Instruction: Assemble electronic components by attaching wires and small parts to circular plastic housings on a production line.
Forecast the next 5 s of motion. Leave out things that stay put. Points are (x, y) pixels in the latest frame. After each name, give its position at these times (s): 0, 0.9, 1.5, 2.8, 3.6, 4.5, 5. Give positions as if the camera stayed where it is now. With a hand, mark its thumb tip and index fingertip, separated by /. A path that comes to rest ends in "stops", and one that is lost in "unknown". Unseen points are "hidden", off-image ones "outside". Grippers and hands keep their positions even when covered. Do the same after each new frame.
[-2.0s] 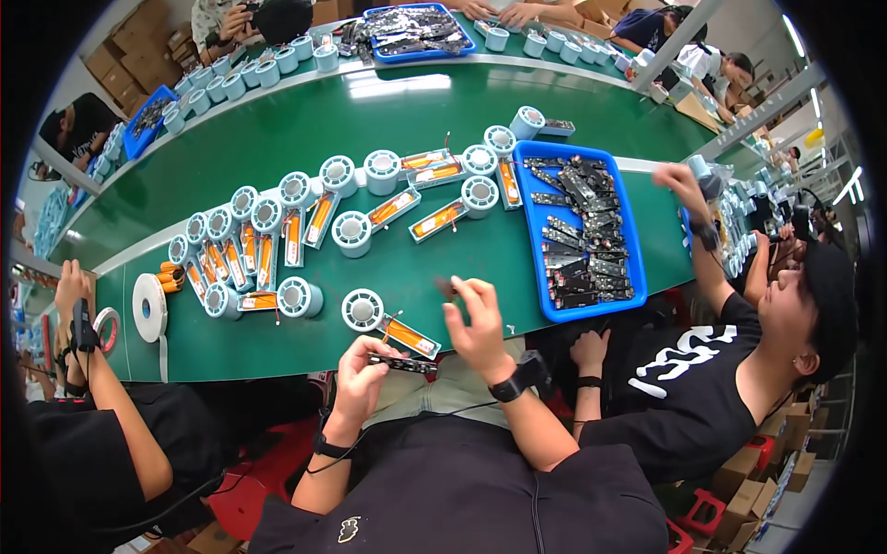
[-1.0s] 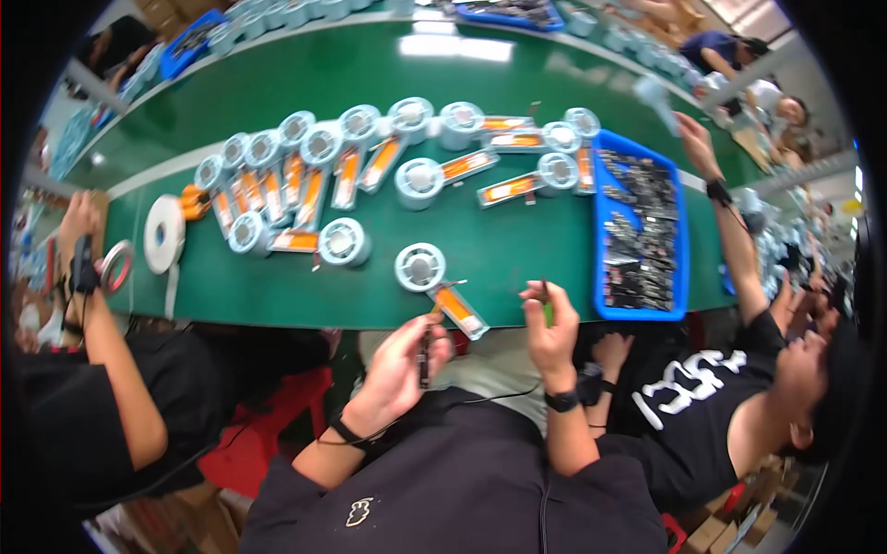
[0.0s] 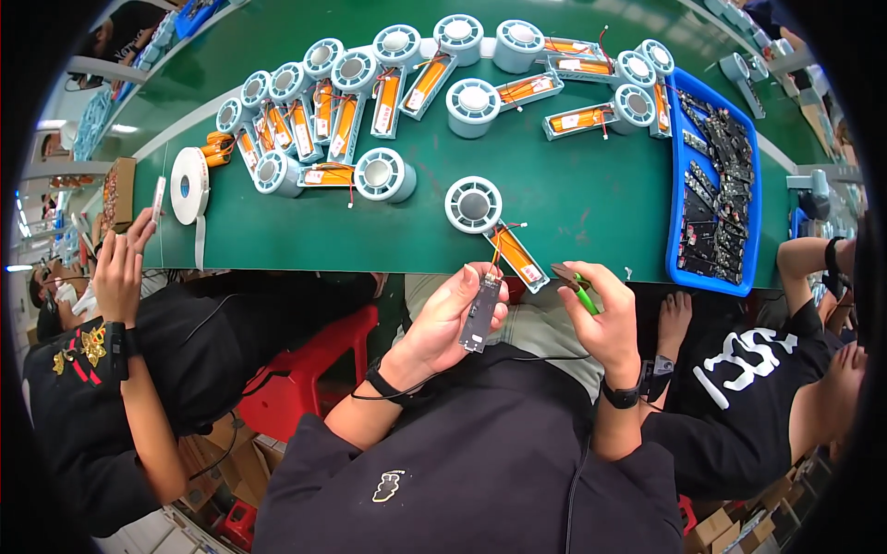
green-handled cutting pliers: (579, 288) (454, 276) (550, 278) (546, 288) (597, 269) (555, 230) (558, 234)
narrow black circuit board: (481, 313) (384, 293) (468, 300) (459, 318) (456, 314) (469, 309) (473, 288)
light blue fan housing with orange battery: (493, 230) (493, 230) (493, 230) (493, 230) (493, 230) (482, 259) (502, 226)
left hand: (461, 263)/(497, 272) (394, 301)/(413, 260) (465, 257)/(470, 254) (451, 273)/(478, 270) (442, 278)/(463, 275) (448, 277)/(457, 266) (462, 248)/(471, 241)
right hand: (565, 291)/(569, 265) (450, 294)/(452, 270) (537, 276)/(539, 263) (540, 291)/(536, 267) (580, 264)/(582, 249) (564, 230)/(566, 210) (539, 245)/(568, 236)

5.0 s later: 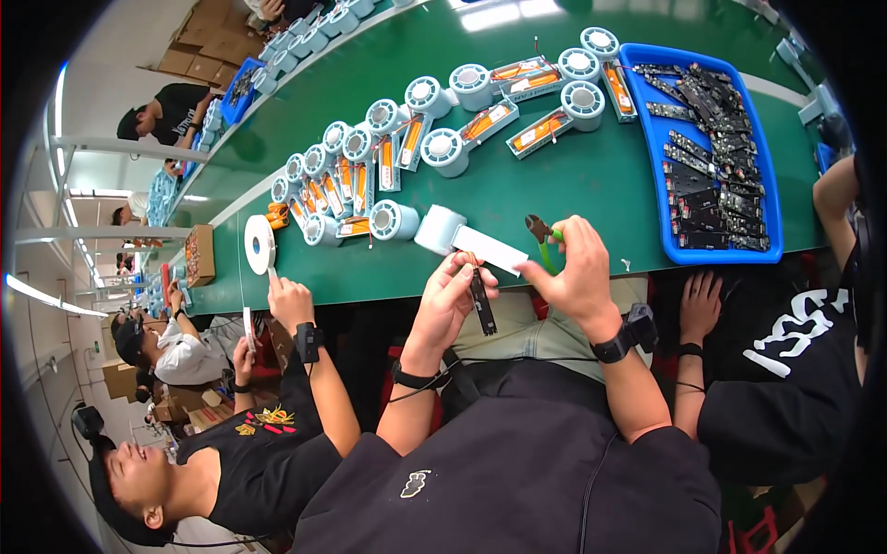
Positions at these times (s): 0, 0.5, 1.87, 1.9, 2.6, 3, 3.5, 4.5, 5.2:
green-handled cutting pliers: (546, 240) (531, 249) (535, 289) (536, 286) (534, 278) (526, 280) (526, 280) (565, 256) (561, 274)
narrow black circuit board: (482, 301) (467, 315) (484, 316) (484, 316) (482, 317) (489, 318) (484, 318) (469, 316) (456, 320)
left hand: (465, 267)/(476, 260) (455, 281)/(469, 274) (470, 274)/(491, 276) (471, 274)/(491, 276) (469, 278)/(486, 278) (472, 277)/(488, 277) (469, 276)/(488, 278) (463, 281)/(484, 280) (453, 278)/(472, 275)
right hand: (531, 253)/(556, 239) (505, 282)/(526, 265) (526, 306)/(535, 274) (528, 304)/(537, 274) (528, 290)/(542, 283) (515, 300)/(540, 289) (516, 297)/(545, 290) (544, 261)/(554, 260) (553, 280)/(554, 260)

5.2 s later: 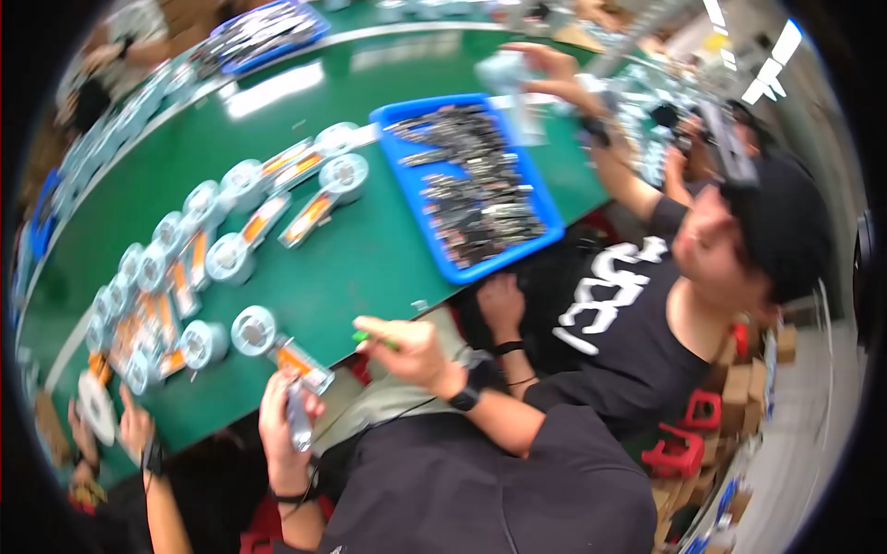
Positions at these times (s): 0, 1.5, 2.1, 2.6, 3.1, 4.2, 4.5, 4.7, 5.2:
green-handled cutting pliers: (371, 338) (363, 363) (350, 360) (347, 363) (358, 334) (346, 364) stops
narrow black circuit board: (298, 415) (321, 407) stops
left hand: (278, 378)/(294, 369) (292, 374)/(314, 367) stops
right hand: (366, 346)/(360, 328) (362, 372)/(365, 357) (364, 365)/(358, 352) (361, 366)/(358, 354) (354, 348)/(359, 337) (349, 386)/(359, 363) (347, 386)/(358, 362) (347, 385)/(360, 363) (354, 382)/(363, 363)

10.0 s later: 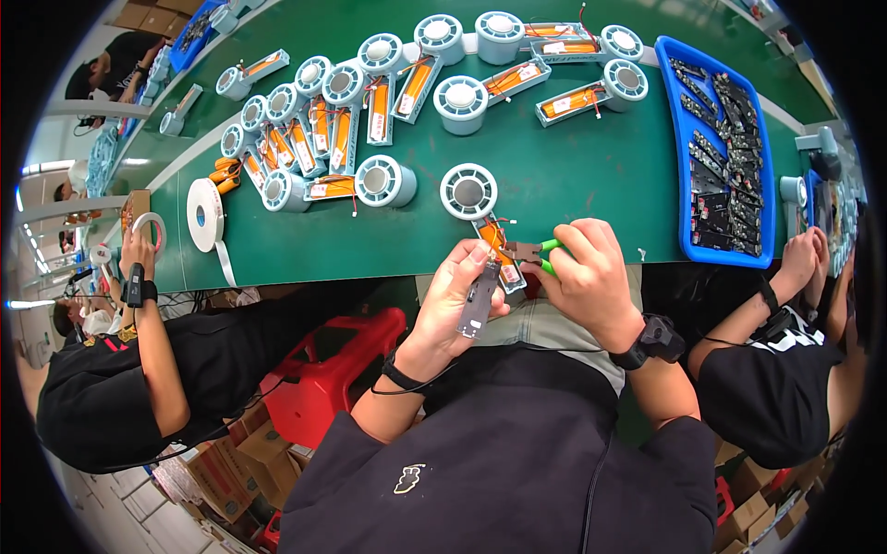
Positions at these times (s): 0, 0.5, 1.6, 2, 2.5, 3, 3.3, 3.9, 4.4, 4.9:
green-handled cutting pliers: (543, 255) (579, 254) (632, 171) stops
narrow black circuit board: (480, 299) (469, 307) (476, 294) (456, 252) (452, 249) (463, 248) stops
left hand: (470, 245)/(484, 249) (477, 256)/(486, 254) (489, 253)/(489, 250) (465, 250)/(464, 239) (464, 259)/(460, 225) (467, 260)/(460, 233) (470, 262)/(464, 235) (477, 260)/(475, 241) (470, 262)/(469, 228) (465, 259)/(470, 230)
right hand: (535, 268)/(556, 260) (566, 271)/(585, 269) (551, 234)/(547, 208) (510, 245)/(503, 233) (499, 245)/(491, 229) (482, 247)/(472, 235) (483, 250)/(474, 237) (484, 260)/(474, 243) (498, 239)/(488, 226) (485, 247)/(487, 242)

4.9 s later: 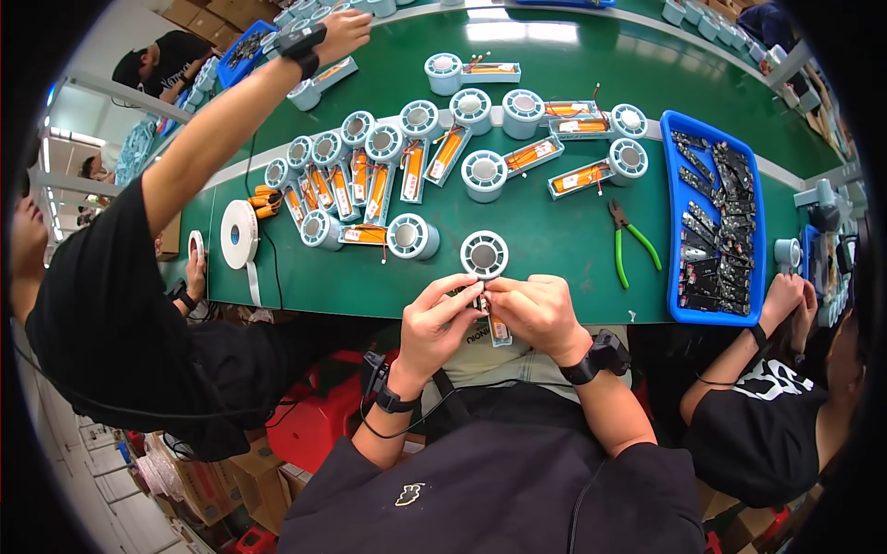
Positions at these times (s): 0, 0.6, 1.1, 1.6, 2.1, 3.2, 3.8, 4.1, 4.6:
narrow black circuit board: (478, 301) (466, 284) (472, 279) (468, 279) (479, 278) (537, 309) (533, 276) (537, 262) (531, 255)
light blue fan housing with orange battery: (489, 273) (489, 273) (489, 273) (489, 273) (489, 273) (489, 273) (489, 273) (517, 290) (521, 283)
left hand: (474, 309)/(481, 285) (478, 312)/(481, 286) (478, 310)/(483, 292) (479, 308)/(483, 295) (489, 306)/(496, 296) (536, 295)/(540, 276) (522, 282)/(527, 249) (516, 254)/(519, 240) (521, 265)/(515, 258)
right hand: (493, 301)/(494, 296) (494, 299)/(486, 286) (492, 298)/(488, 285) (497, 310)/(493, 270) (506, 317)/(500, 278) (543, 293)/(533, 256) (542, 294)/(547, 275) (545, 281)/(550, 266) (541, 257)/(551, 254)

